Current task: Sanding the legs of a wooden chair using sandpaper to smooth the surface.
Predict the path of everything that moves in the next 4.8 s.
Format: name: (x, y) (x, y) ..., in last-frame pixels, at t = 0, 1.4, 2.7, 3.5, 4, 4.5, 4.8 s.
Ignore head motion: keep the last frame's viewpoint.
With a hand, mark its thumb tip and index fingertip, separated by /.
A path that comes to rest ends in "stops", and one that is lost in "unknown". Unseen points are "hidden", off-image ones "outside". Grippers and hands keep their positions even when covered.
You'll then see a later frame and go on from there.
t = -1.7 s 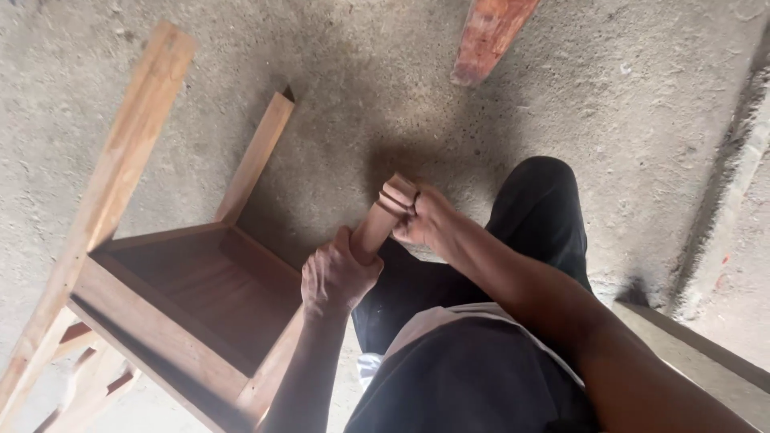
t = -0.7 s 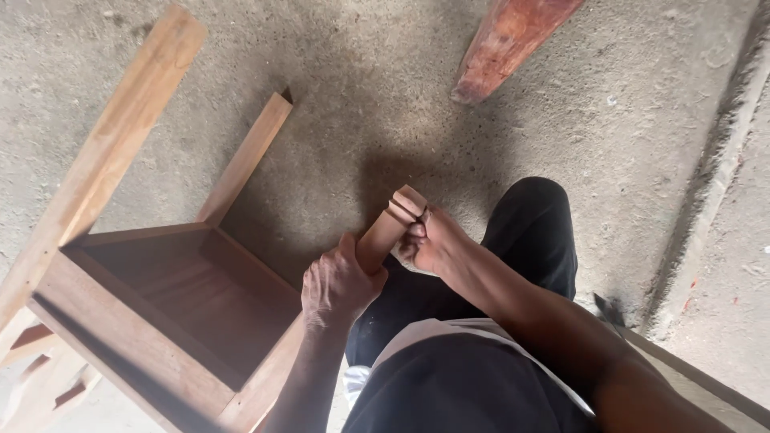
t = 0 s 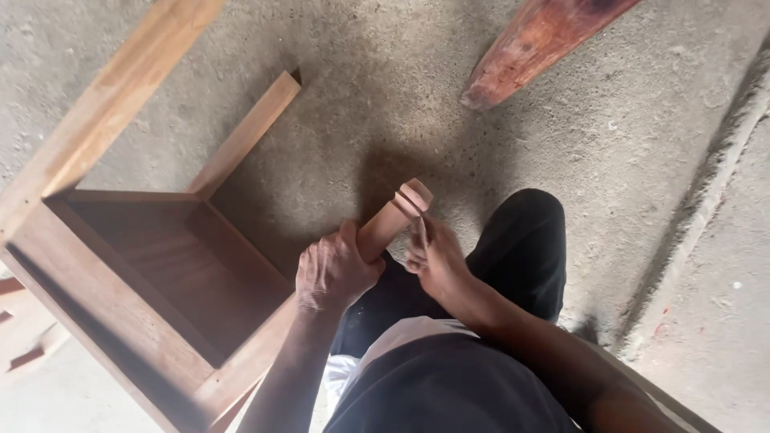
folded red sandpaper: (422, 227) (405, 165) (424, 155) (436, 193) (433, 169) (473, 212) (405, 161)
left hand: (379, 261)/(356, 240) (372, 247)/(361, 241) (379, 260)/(371, 251) stops
right hand: (427, 213)/(416, 233) (401, 183)/(417, 173) (411, 162)/(419, 160) (415, 176)/(433, 180) (412, 165)/(431, 167) (453, 209)/(465, 211) (391, 167)/(407, 162)

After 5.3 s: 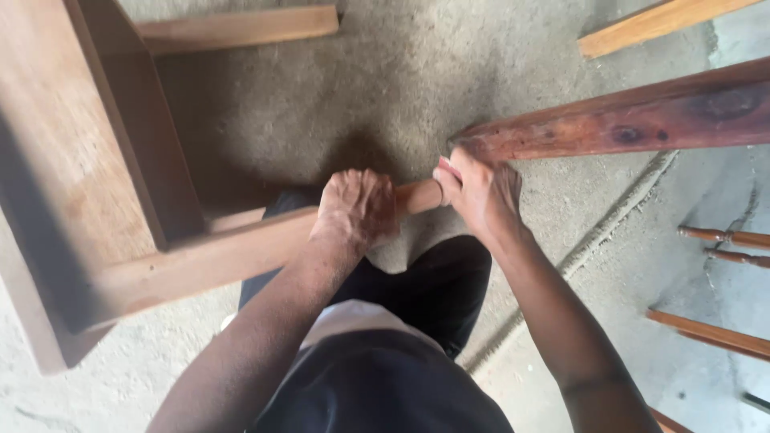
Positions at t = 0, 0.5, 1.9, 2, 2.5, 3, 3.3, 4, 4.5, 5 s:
folded red sandpaper: (449, 167) (428, 161) (432, 160) (446, 173) (474, 216) (421, 169) (423, 177) (447, 183) (454, 184) (442, 184)
left hand: (377, 208)/(368, 207) (383, 222)/(372, 205) (382, 228)/(373, 222) (377, 232)/(368, 225) (378, 233)/(364, 231) (377, 234)/(366, 228) (383, 234)/(367, 229) stops
right hand: (431, 164)/(451, 166) (421, 160)/(437, 159) (423, 169)/(445, 172) (430, 175)/(448, 179) (464, 203)/(466, 218) (421, 170)/(437, 180) (416, 180)/(436, 185) (431, 179)/(447, 183) (439, 176)/(457, 195) (429, 182)/(449, 194)

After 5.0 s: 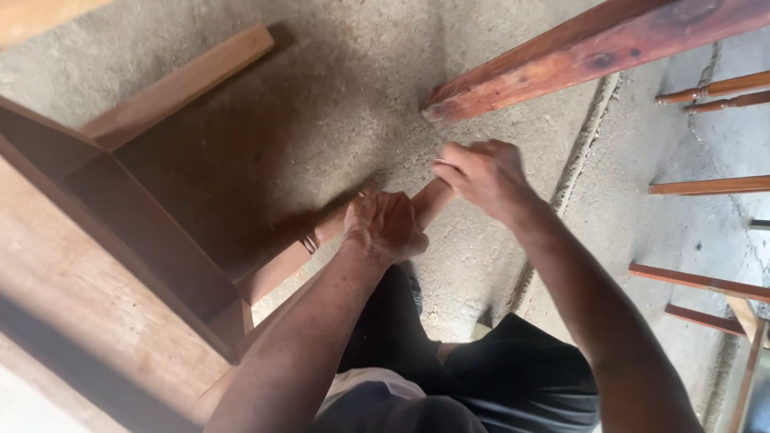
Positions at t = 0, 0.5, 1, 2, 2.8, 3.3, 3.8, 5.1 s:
folded red sandpaper: (444, 165) (489, 194) (448, 163) (451, 162) (444, 157) (461, 172) (451, 168) (461, 177)
left hand: (410, 234)/(392, 231) (411, 234)/(394, 231) (407, 232)/(404, 205) stops
right hand: (430, 166)/(453, 172) (467, 192)/(475, 194) (442, 164)/(454, 168) (440, 162)/(456, 167) (435, 157)/(445, 155) (457, 172)/(467, 171) (445, 169)/(461, 176) (457, 178)/(458, 179)

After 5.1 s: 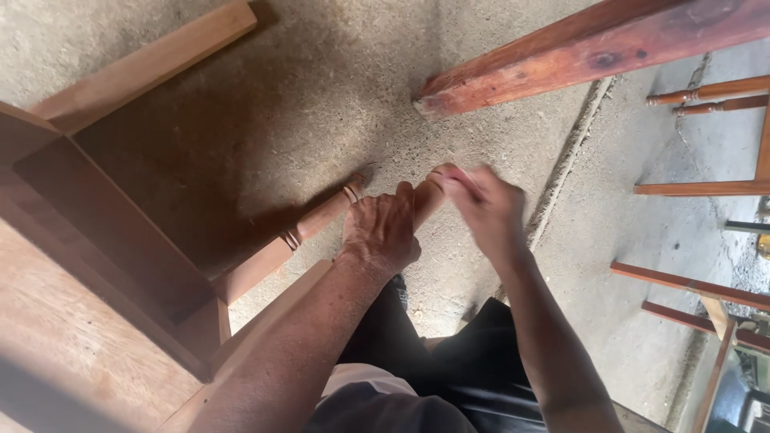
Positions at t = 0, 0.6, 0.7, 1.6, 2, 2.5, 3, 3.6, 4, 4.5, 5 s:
folded red sandpaper: (454, 178) (450, 168) (443, 155) (452, 158) (443, 154) (437, 154) (444, 159) (419, 158) (419, 152) (411, 150) (426, 154)
left hand: (399, 237)/(398, 204) (404, 238)/(393, 210) (398, 242)/(391, 216) (400, 237)/(390, 210) (398, 233)/(390, 211) (392, 238)/(379, 208) (384, 235)/(373, 208) (380, 234)/(368, 206) (393, 235)/(383, 208) (395, 235)/(388, 211) (396, 231)/(390, 206)
right hand: (449, 180)/(451, 180) (437, 174)/(451, 171) (429, 167)/(443, 168) (437, 159)/(449, 159) (429, 153)/(441, 157) (421, 150)/(436, 159) (431, 153)/(438, 166) (409, 151)/(423, 165) (405, 167)/(423, 164) (404, 164)/(424, 163) (418, 164)/(435, 169)

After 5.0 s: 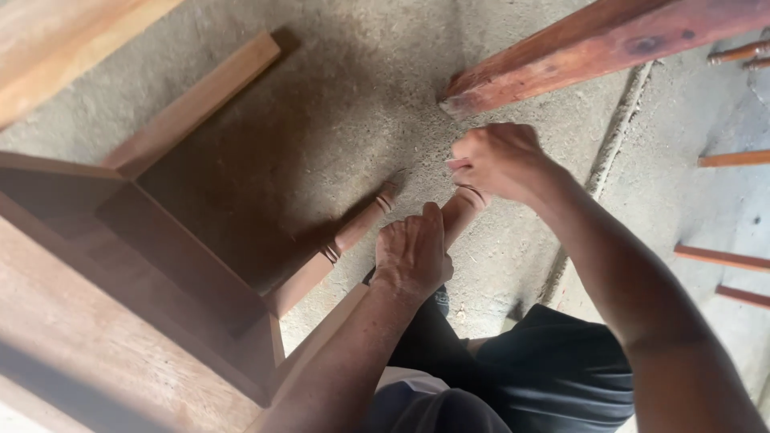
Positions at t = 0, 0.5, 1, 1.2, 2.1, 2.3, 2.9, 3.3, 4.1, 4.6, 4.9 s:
folded red sandpaper: (458, 165) (443, 170) (488, 179) (497, 151) (456, 210) (438, 207) (455, 204) (454, 200) (440, 177) (428, 223) (415, 240)
left hand: (435, 248)/(426, 224) (435, 254)/(424, 229) (432, 252)/(421, 225) (434, 255)/(421, 228) (442, 248)/(415, 210) (448, 228)/(405, 222) (438, 213)/(404, 226) (438, 215)/(404, 228) (405, 164)/(372, 175) (406, 161)/(375, 172) (412, 145)/(397, 163)
right hand: (452, 176)/(469, 179) (436, 178)/(454, 175) (477, 173)/(495, 191) (488, 146)/(504, 162) (460, 202)/(450, 214) (449, 192)/(435, 192) (468, 196)/(455, 177) (469, 188)/(452, 178) (436, 181)/(434, 191) (437, 206)/(436, 204) (427, 220)/(428, 232)

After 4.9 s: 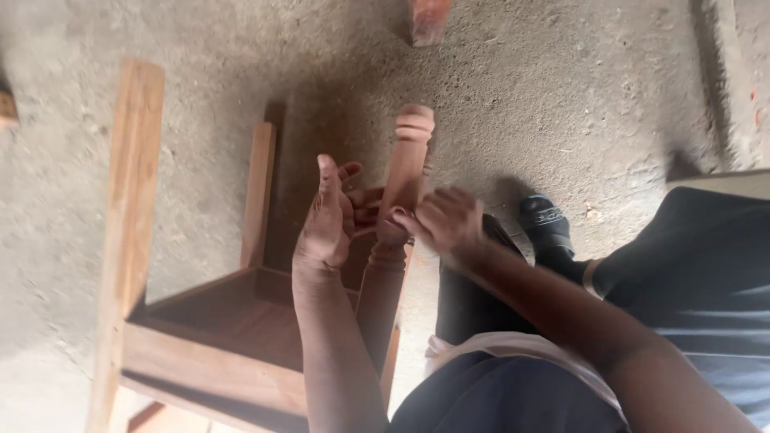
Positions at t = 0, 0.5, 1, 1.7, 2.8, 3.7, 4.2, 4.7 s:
folded red sandpaper: (402, 218) (396, 127) (369, 209) (345, 225) (334, 219) (328, 210) (303, 202) (319, 188)
left hand: (310, 161)/(356, 165) (185, 211)/(203, 199) (173, 203)/(179, 192) (190, 186)/(199, 180) (355, 300)/(300, 301) (356, 293)/(298, 293) stops
right hand: (397, 197)/(418, 203) (383, 145)/(400, 137) (360, 204)/(378, 200) (340, 201)/(364, 202) (326, 228)/(344, 215) (314, 210)/(332, 201) (301, 203)/(323, 199) (312, 181)/(329, 179)

